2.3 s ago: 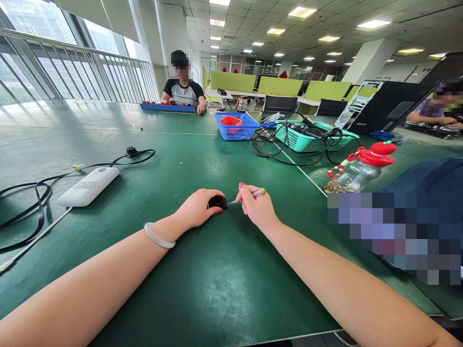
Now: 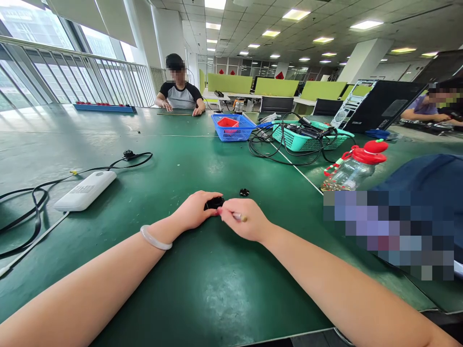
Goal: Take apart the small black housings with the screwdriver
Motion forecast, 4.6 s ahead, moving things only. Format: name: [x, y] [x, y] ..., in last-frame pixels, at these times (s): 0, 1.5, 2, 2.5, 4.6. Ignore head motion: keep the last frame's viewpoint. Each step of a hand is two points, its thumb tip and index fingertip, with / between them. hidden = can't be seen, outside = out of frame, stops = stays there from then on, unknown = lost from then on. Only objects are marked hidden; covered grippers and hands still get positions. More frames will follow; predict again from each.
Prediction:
silver screwdriver with gold cap: [233, 214] hidden [260, 185] [258, 187] [257, 187]
small black square housing: [214, 203] [215, 203] [215, 202] [217, 210] [79, 228]
small black insert with metal contacts: [244, 193] [244, 193] [236, 200] [227, 208] hidden
left hand: [217, 210]/[223, 196] [203, 195]/[210, 190] [220, 210]/[223, 193] [230, 217]/[230, 203] [68, 229]/[83, 217]

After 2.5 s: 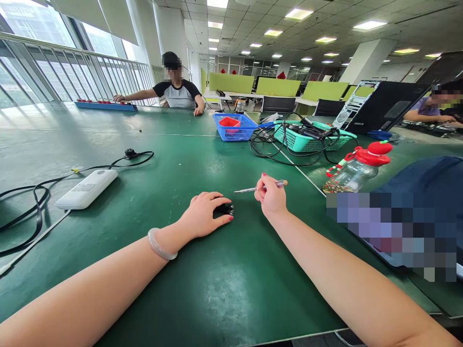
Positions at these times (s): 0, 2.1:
small black square housing: [219, 210] [80, 226]
left hand: [232, 217]/[232, 202] [69, 228]/[84, 215]

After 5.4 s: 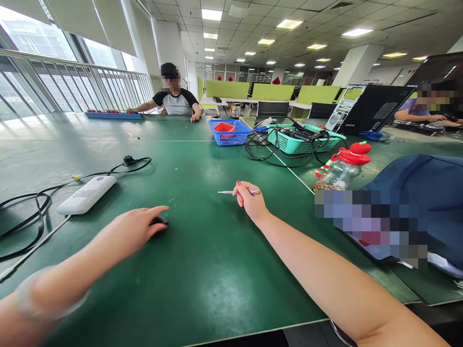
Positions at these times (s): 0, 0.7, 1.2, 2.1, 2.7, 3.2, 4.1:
silver screwdriver with gold cap: [239, 192] [235, 211] [230, 213] [227, 224] [225, 224] [233, 204] [232, 196]
small black square housing: [158, 223] [211, 203] stops
small black insert with metal contacts: hidden hidden hidden hidden hidden [216, 193] [217, 179]
left hand: [164, 222]/[167, 208] [216, 206]/[216, 198] [216, 207]/[217, 200] [214, 207]/[216, 200] [212, 206]/[214, 199] [217, 209]/[217, 193] [217, 212]/[217, 199]
right hand: [237, 181]/[236, 197] [222, 205]/[234, 220] [214, 213]/[224, 220] [210, 219]/[222, 225] [209, 219]/[220, 224] [220, 200]/[225, 209] [223, 192]/[224, 203]

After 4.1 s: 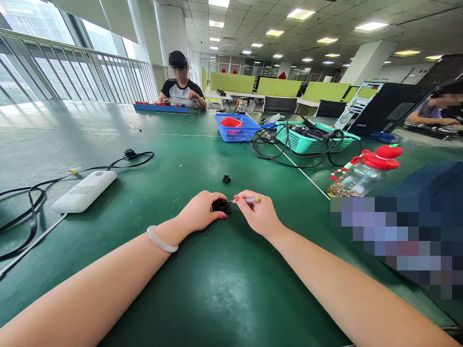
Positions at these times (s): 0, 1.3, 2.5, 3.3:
silver screwdriver with gold cap: [245, 200] [240, 213] [249, 179] [249, 187]
small black square housing: [221, 206] [220, 206] [219, 205] [207, 197]
small black insert with metal contacts: [226, 178] [226, 178] [226, 178] [226, 197]
left hand: [226, 215]/[226, 200] [225, 213]/[228, 199] [207, 196]/[217, 196] [213, 197]/[209, 192]
right hand: [236, 195]/[236, 206] [230, 212]/[232, 221] [248, 180]/[245, 179] [256, 181]/[248, 185]

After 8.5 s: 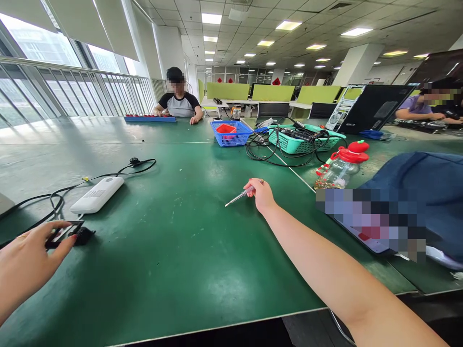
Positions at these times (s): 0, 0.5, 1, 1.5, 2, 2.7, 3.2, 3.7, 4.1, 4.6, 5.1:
silver screwdriver with gold cap: [242, 195] [242, 194] [240, 193] [236, 209] [229, 217] [230, 218] [231, 215] [238, 200] stops
small black square housing: hidden hidden [100, 226] [217, 202] [214, 203] [213, 204] [212, 204] [214, 205] stops
right hand: [249, 180]/[246, 189] [249, 181]/[246, 189] [247, 178]/[243, 188] [228, 205]/[231, 215] [219, 216]/[225, 221] [220, 218]/[228, 223] [221, 215]/[227, 219] [234, 193]/[234, 205] [233, 185]/[233, 201] [236, 183]/[235, 201] [234, 183]/[237, 201]

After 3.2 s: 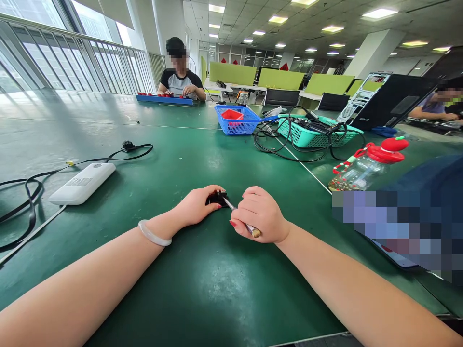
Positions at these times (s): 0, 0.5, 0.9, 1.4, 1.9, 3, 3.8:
silver screwdriver with gold cap: [243, 218] [253, 200] [249, 195] [251, 196] [252, 197] [249, 197] [267, 184]
left hand: [220, 205]/[225, 192] [221, 207]/[227, 185] [221, 209]/[228, 189] [221, 212]/[228, 188] [224, 214]/[228, 188] [223, 210]/[229, 191] [207, 195]/[215, 192]
right hand: [231, 218]/[237, 222] [249, 192]/[246, 206] [245, 182]/[243, 200] [249, 180]/[246, 200] [247, 179]/[249, 200] [245, 184]/[244, 202] [272, 167]/[267, 184]

